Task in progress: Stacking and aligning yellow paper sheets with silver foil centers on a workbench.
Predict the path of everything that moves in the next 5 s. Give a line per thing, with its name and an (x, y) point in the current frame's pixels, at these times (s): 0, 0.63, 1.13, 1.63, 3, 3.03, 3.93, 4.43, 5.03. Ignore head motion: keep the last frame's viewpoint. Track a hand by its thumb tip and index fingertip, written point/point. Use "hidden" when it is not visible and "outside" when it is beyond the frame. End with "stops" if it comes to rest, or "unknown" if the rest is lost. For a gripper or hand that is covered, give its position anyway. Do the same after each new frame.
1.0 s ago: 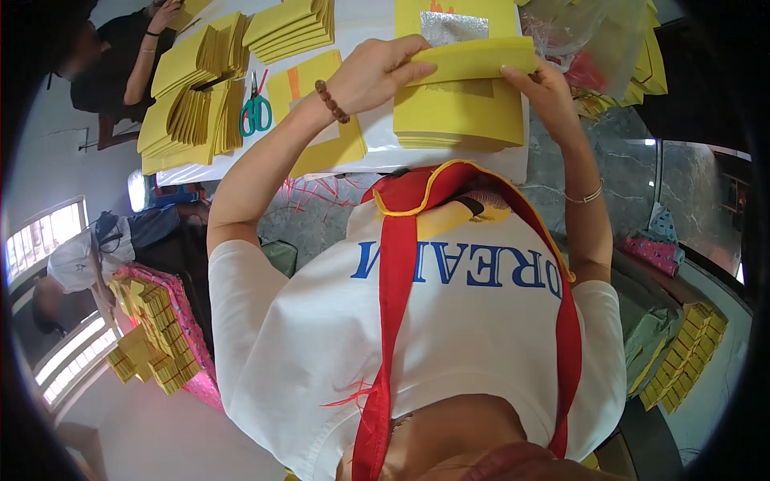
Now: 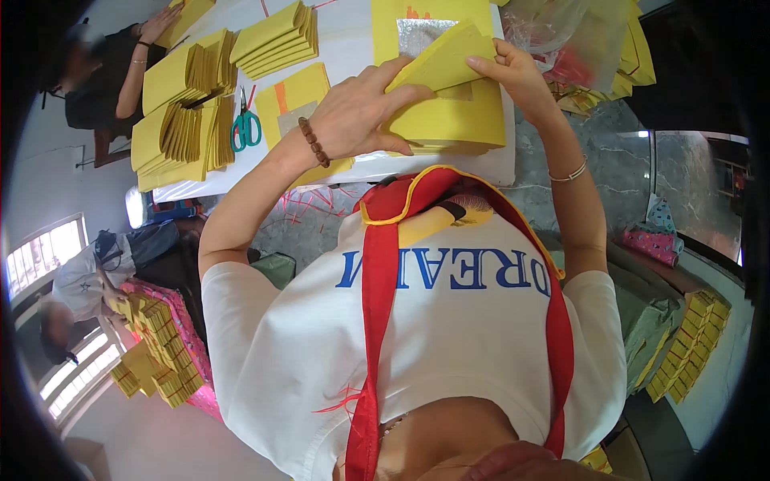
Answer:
bunch of yellow paper sheets with silver foil centers: (443, 60) (441, 63) (445, 63) (445, 71) (448, 68) (450, 69) (440, 72) (435, 76) (432, 65)
left hand: (403, 144)/(428, 94) (400, 108)/(407, 94) (389, 89)/(401, 71) (406, 146)/(426, 103) (393, 95)/(393, 89) (393, 96)/(391, 91) (407, 112)/(413, 82) (449, 38)/(441, 45) (432, 40)/(439, 52)
right hand: (470, 61)/(461, 53) (475, 58)/(464, 50) (482, 72)/(471, 60) (480, 72)/(471, 61) (497, 77)/(485, 62) (494, 82)/(483, 66) (488, 99)/(484, 67) (467, 93)/(449, 62) (489, 58)/(486, 35)

